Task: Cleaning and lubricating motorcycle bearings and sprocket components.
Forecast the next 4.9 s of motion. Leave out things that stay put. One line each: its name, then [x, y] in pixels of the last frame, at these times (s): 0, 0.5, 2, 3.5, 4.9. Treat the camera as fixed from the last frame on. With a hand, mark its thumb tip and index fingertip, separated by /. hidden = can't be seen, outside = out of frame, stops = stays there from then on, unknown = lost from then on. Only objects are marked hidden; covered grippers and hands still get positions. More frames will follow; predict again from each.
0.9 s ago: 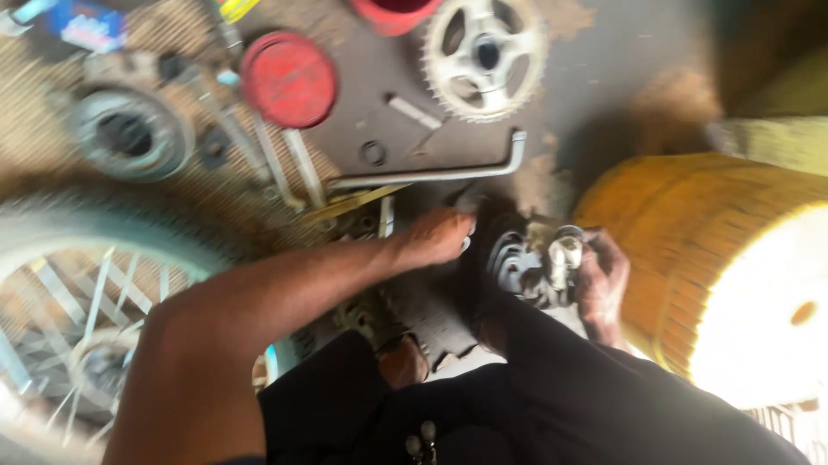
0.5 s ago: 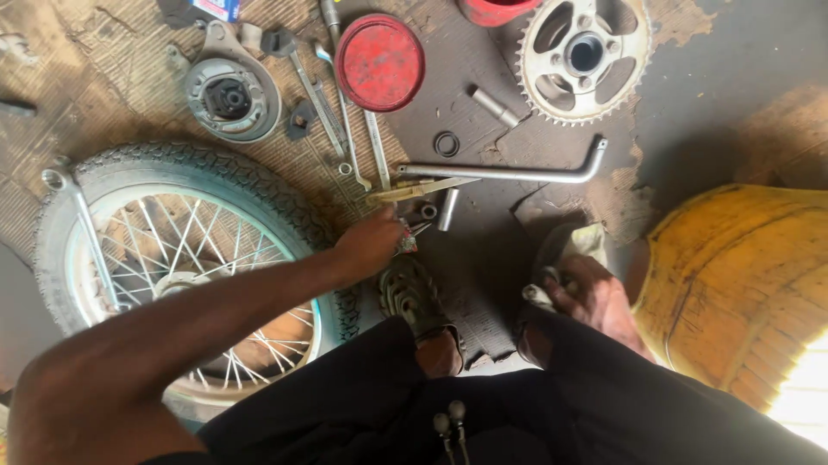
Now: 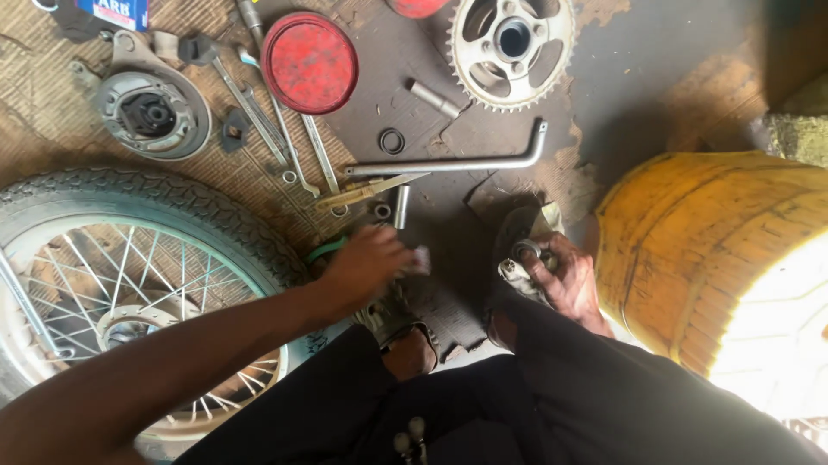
steel ball bearing: [528, 252] [553, 252] [576, 203] [493, 188] [504, 188]
bearing in red and clear plastic wrapper: [417, 261] [481, 243] [467, 243] stops
dirty greenish rag: [525, 265] [542, 276] [568, 191] stops
yellowish hacksaw blade: [369, 190] [369, 190] [380, 186] [466, 197] [474, 194]
left hand: [383, 262]/[405, 253] [460, 233]/[479, 215] [359, 181]/[364, 173] [466, 210]/[468, 179] [487, 208]/[480, 187]
right hand: [512, 293]/[523, 257] [553, 254]/[552, 252] [581, 206]/[578, 192] [516, 194]/[492, 160] [527, 206]/[508, 161]

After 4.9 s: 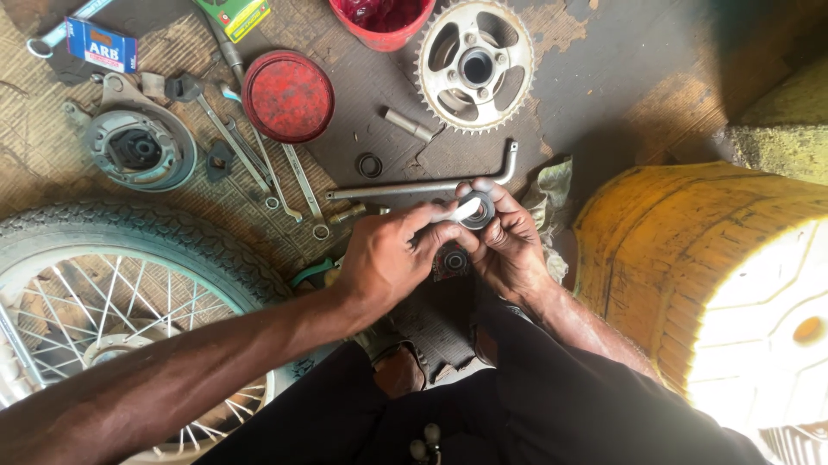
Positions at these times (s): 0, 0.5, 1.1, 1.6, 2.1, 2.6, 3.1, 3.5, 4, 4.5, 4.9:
steel ball bearing: [475, 209] [486, 198] [478, 199] [470, 209] [463, 219] [455, 225] [448, 232] [471, 211] [484, 198] [494, 190] [495, 192]
yellowish hacksaw blade: [450, 216] [332, 243] [300, 207] [325, 191] stops
left hand: [456, 230]/[449, 209] [446, 260]/[469, 235] [398, 219]/[402, 191] [439, 239]/[457, 213] [431, 260]/[443, 219] [430, 248]/[438, 224] [426, 240]/[445, 207] [350, 87]/[385, 9] [334, 68]/[347, 11] [320, 41]/[334, 16] [339, 61]/outside
right hand: [496, 226]/[478, 183] [511, 203]/[486, 165] [478, 225]/[468, 168] [467, 240]/[457, 225] [467, 227]/[465, 213] [453, 243]/[451, 228] [471, 226]/[456, 231] [497, 212]/[480, 217] [505, 203]/[487, 200] [521, 198]/[501, 195] [526, 203]/[501, 196]

